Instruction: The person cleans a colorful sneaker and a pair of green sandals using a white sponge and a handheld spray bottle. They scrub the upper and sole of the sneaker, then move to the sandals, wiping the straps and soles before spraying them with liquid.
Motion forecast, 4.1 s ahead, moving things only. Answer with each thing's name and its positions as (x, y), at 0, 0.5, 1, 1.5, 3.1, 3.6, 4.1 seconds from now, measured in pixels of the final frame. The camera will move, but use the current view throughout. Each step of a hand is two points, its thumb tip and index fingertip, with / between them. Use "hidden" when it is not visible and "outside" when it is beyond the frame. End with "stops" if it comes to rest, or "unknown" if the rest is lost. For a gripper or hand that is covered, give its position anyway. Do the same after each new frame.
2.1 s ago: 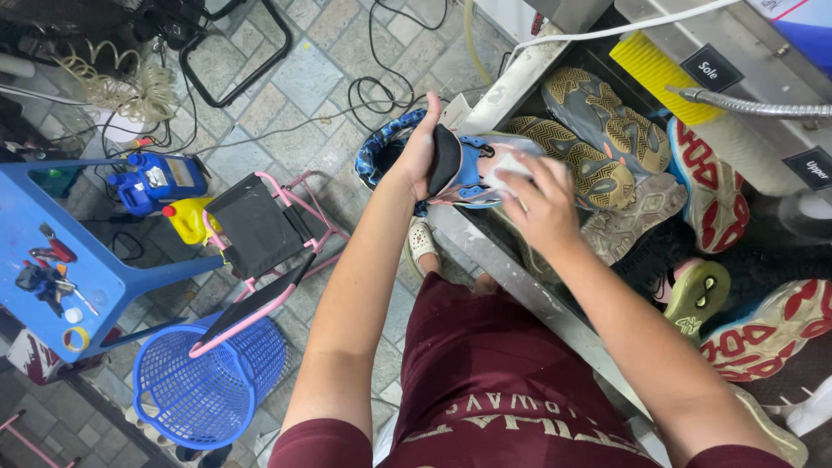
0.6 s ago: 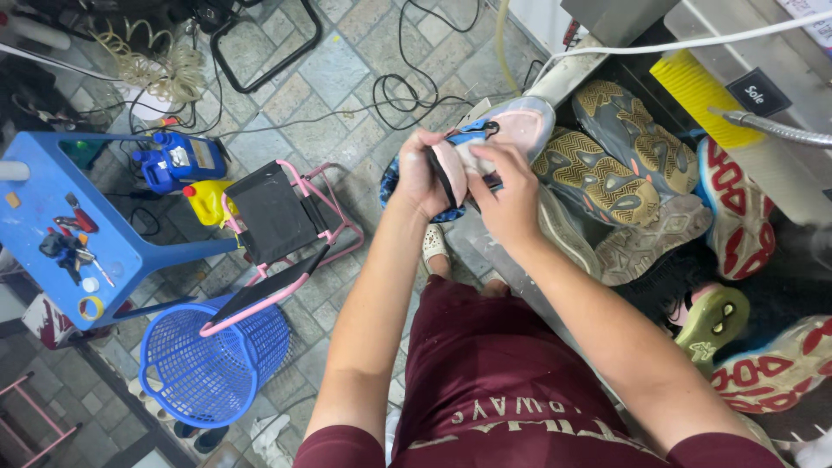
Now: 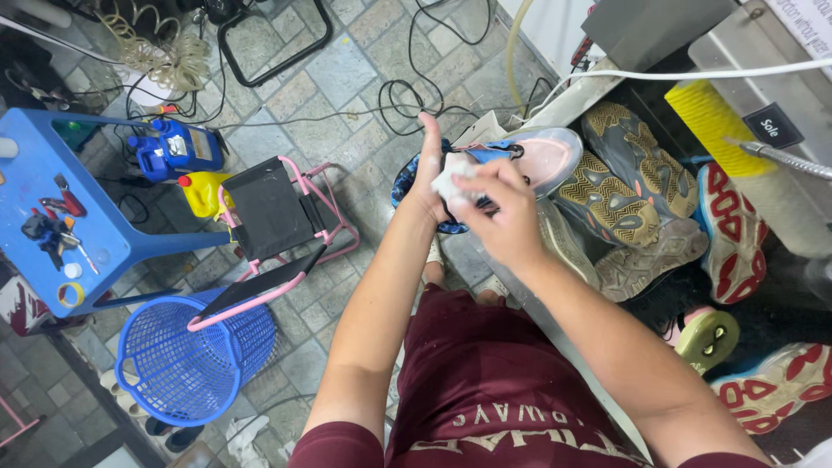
pink and blue sneaker with green sole: (494, 164) (481, 158) (461, 164) (472, 135) (465, 161) (507, 154) (495, 144)
white sponge: (455, 178) (526, 165) (520, 167) (456, 173) outside hidden hidden
left hand: (420, 110)/(482, 146) (472, 198)/(485, 183) (480, 221)/(473, 194) (426, 159)/(448, 142) (447, 174)/(446, 168) (486, 164)/(479, 166) (483, 167)/(466, 156)
right hand: (459, 206)/(458, 182) (524, 181)/(529, 161) (516, 176)/(519, 156) (457, 202)/(461, 174) (816, 232)/outside unknown

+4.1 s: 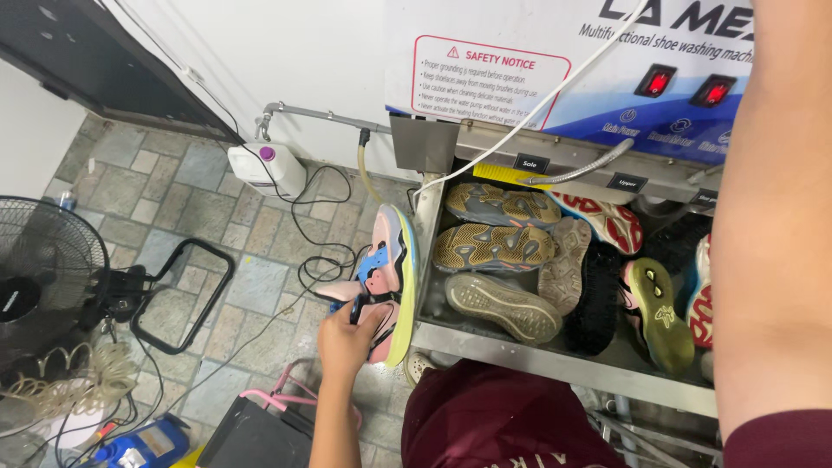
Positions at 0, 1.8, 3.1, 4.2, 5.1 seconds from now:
pink and blue sneaker with green sole: (386, 283) (219, 417) (421, 305) (389, 297) (390, 294)
blue spray gun with white bottle: hidden (447, 170) (602, 304) (562, 320) (540, 329)
left hand: (387, 308)/(372, 305) outside (389, 289)/(353, 289) (395, 317)/(364, 286) (400, 313)/(363, 284)
right hand: (688, 14)/outside (432, 183)/(427, 150) (616, 350)/(605, 332) (582, 363)/(580, 354) (558, 367)/(557, 351)

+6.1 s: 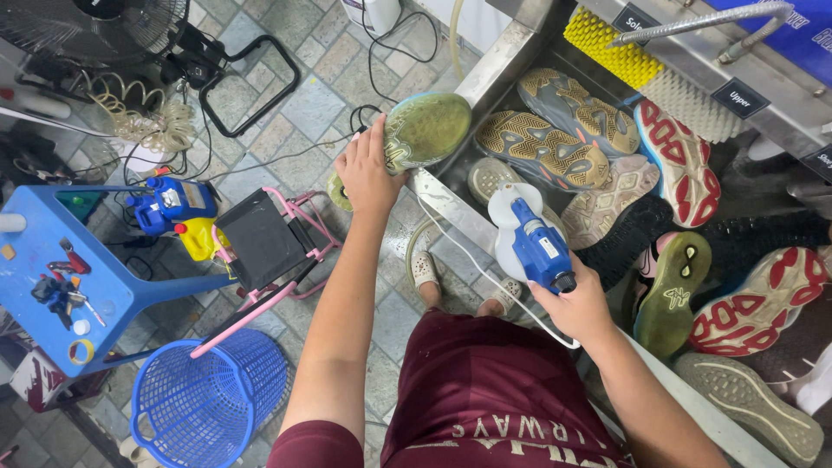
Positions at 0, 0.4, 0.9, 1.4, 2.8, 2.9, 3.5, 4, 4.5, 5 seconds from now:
blue spray gun with white bottle: (530, 241) (529, 239) (526, 236) (539, 233) (532, 232) (531, 233) (520, 235) (500, 228) (491, 226) (494, 226)
left hand: (408, 173)/(379, 116) (407, 172)/(378, 116) (409, 173)/(378, 116) (396, 171)/(380, 112) (390, 171)/(379, 116) stops
right hand: (532, 283)/(540, 257) (529, 281)/(536, 257) (531, 279)/(538, 252) (541, 273)/(548, 264) (535, 273)/(541, 261) (535, 275)/(540, 260) (527, 277)/(531, 259) (505, 272)/(513, 241) (494, 271)/(503, 241) (496, 269)/(505, 243)

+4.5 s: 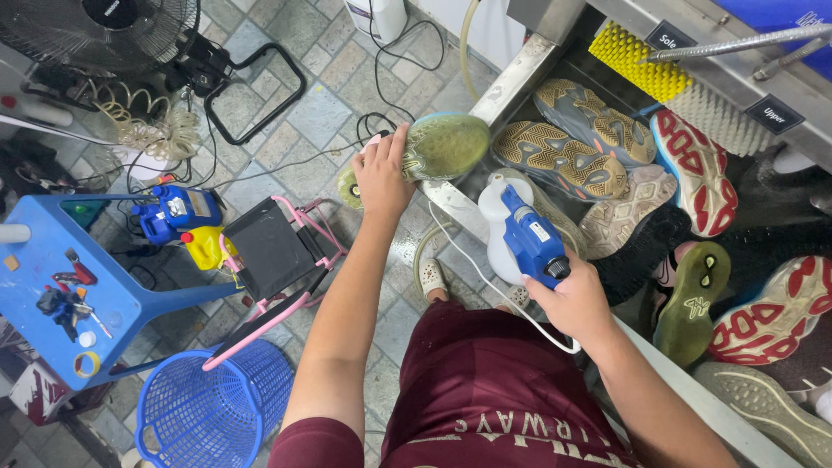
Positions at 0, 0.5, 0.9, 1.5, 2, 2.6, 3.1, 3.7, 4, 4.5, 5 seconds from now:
blue spray gun with white bottle: (523, 234) (525, 234) (533, 232) (519, 236) (526, 231) (520, 231) (506, 234) (509, 231) (523, 231) (504, 242) (508, 239)
left hand: (411, 180)/(403, 124) (409, 181)/(407, 128) (420, 179)/(404, 131) (428, 186)/(403, 131) stops
right hand: (526, 279)/(534, 249) (528, 277)/(536, 251) (536, 278)/(544, 261) (525, 283)/(529, 266) (528, 275)/(538, 244) (523, 276)/(530, 254) (513, 278)/(520, 252) (515, 276)/(521, 253) (524, 276)/(529, 262) (512, 285)/(517, 268) (516, 284)/(522, 272)

